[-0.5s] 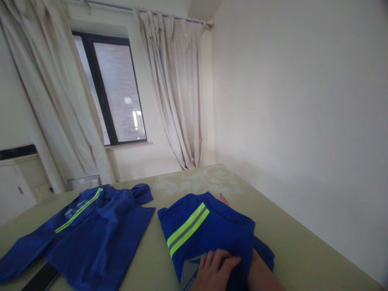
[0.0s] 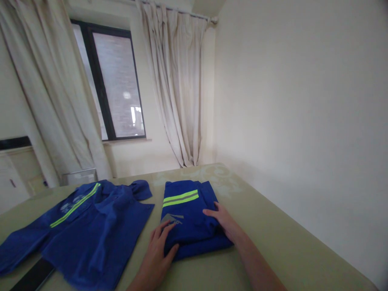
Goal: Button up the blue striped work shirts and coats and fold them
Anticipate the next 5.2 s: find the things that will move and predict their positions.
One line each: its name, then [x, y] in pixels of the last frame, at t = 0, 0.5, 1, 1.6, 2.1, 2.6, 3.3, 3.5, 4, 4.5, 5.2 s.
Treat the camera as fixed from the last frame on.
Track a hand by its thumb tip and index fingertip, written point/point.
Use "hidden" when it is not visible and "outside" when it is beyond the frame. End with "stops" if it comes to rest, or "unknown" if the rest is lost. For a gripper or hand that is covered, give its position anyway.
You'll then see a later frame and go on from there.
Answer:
blue work coat with neon stripes: [193, 218] [198, 222] [192, 230] [192, 235] [204, 236] [203, 245] [219, 189] [223, 179] stops
blue short-sleeved work shirt with neon stripes: [94, 229] [94, 229] [94, 229] [94, 229] [94, 229] [94, 229] [89, 228] [89, 229] [151, 253] [164, 260] [148, 249]
left hand: [174, 244]/[177, 226] [160, 249]/[177, 232] [148, 247]/[160, 229] [198, 269]/[213, 264] [185, 245]/[187, 233] [178, 256]/[184, 234] [139, 234]/[134, 225] [138, 233]/[137, 227] [189, 252]/[195, 244] [163, 252]/[160, 223] [130, 232]/[139, 212]
right hand: [204, 209]/[205, 201] [216, 198]/[219, 192] [211, 204]/[213, 199] [209, 206]/[213, 196] [221, 208]/[219, 193] [219, 208]/[216, 191] [209, 207]/[203, 199] [216, 195]/[216, 186] [200, 211]/[200, 212] [196, 222]/[197, 200] [191, 224]/[190, 208]

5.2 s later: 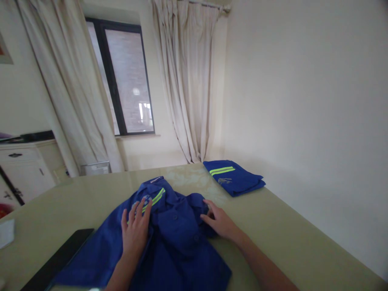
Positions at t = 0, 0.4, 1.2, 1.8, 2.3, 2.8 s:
blue short-sleeved work shirt with neon stripes: [162, 236] [160, 225] [168, 217] [176, 211] [178, 209] [173, 210]
left hand: [144, 220]/[152, 202] [179, 236]/[172, 218] [195, 244]/[196, 219] [168, 220]/[177, 211] [173, 221]/[179, 210] [174, 225]/[173, 226]
right hand: [202, 217]/[200, 202] [200, 220]/[201, 201] [204, 219]/[200, 216] [229, 193]/[228, 191] [235, 190]/[235, 185] [235, 190]/[230, 185]

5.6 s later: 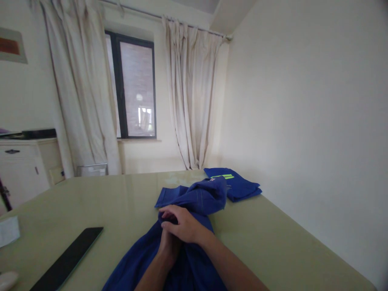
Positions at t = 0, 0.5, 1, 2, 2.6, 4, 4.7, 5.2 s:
blue short-sleeved work shirt with neon stripes: [185, 234] [195, 239] [189, 237] [178, 232] [177, 234] [185, 233] stops
left hand: [175, 211]/[181, 207] [182, 210]/[187, 214] [180, 225]/[179, 217] [159, 219]/[151, 212] [163, 222]/[155, 213] [161, 221]/[157, 232] [168, 221]/[170, 221] [174, 229]/[183, 213]
right hand: [164, 227]/[157, 214] [224, 213]/[229, 219] unknown

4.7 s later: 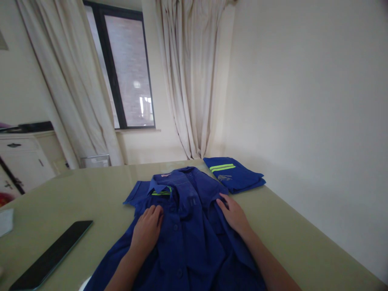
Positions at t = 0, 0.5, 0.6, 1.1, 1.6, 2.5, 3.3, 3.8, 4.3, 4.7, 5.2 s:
blue short-sleeved work shirt with neon stripes: [181, 228] [177, 228] [175, 227] [179, 226] [181, 228] [180, 231] [181, 240] [188, 255] [181, 286] outside [189, 280]
left hand: [161, 214]/[163, 214] [167, 222]/[178, 206] [167, 221]/[177, 207] [168, 203]/[168, 204] [175, 214]/[176, 198] [169, 217]/[174, 203] [164, 207]/[161, 197] [161, 231]/[162, 219] [132, 224]/[135, 227] [119, 278]/[131, 261] [176, 231]/[173, 207]
right hand: [219, 199]/[219, 194] [197, 228]/[194, 206] [190, 247]/[185, 228] [196, 224]/[208, 229] [202, 224]/[195, 206] [196, 221]/[199, 234] [208, 205]/[211, 198] [226, 208]/[220, 203] [243, 210]/[233, 202] [282, 229]/[266, 228] [210, 191]/[213, 204]

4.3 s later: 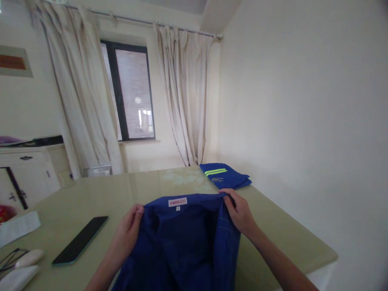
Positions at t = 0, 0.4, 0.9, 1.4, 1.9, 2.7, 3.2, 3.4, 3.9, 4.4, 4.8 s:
blue short-sleeved work shirt with neon stripes: [182, 247] [200, 253] [187, 231] [188, 222] [183, 210] [177, 206] [176, 205] [176, 207] [176, 206] [181, 206] [182, 209]
left hand: [146, 208]/[147, 214] [141, 239]/[147, 233] [178, 205]/[176, 195] [179, 186]/[174, 174] [170, 211]/[173, 203] [192, 223]/[190, 220] [187, 213]/[187, 219] [189, 215]/[189, 221] [193, 221]/[199, 211] [195, 225]/[202, 225] [194, 242]/[192, 221]
right hand: [225, 196]/[219, 192] [246, 202]/[239, 205] [199, 177]/[202, 188] [190, 171]/[190, 167] [197, 202]/[197, 195] [206, 214]/[204, 207] [208, 208]/[207, 199] [215, 204]/[211, 198] [211, 194]/[210, 194] [242, 183]/[241, 186] [215, 206]/[215, 203]

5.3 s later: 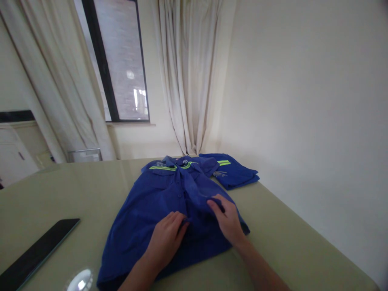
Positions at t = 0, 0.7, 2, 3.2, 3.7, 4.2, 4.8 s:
left hand: [186, 223]/[188, 223] [179, 227]/[191, 215] [190, 230]/[196, 228] [191, 232]/[197, 227] [191, 230]/[196, 228] [191, 230]/[194, 212] [190, 226]/[194, 225]
right hand: [210, 200]/[208, 202] [196, 210]/[198, 212] [195, 218]/[195, 219] [193, 219]/[192, 220] [193, 224]/[193, 219] [191, 226]/[192, 217] [191, 224]/[191, 222]

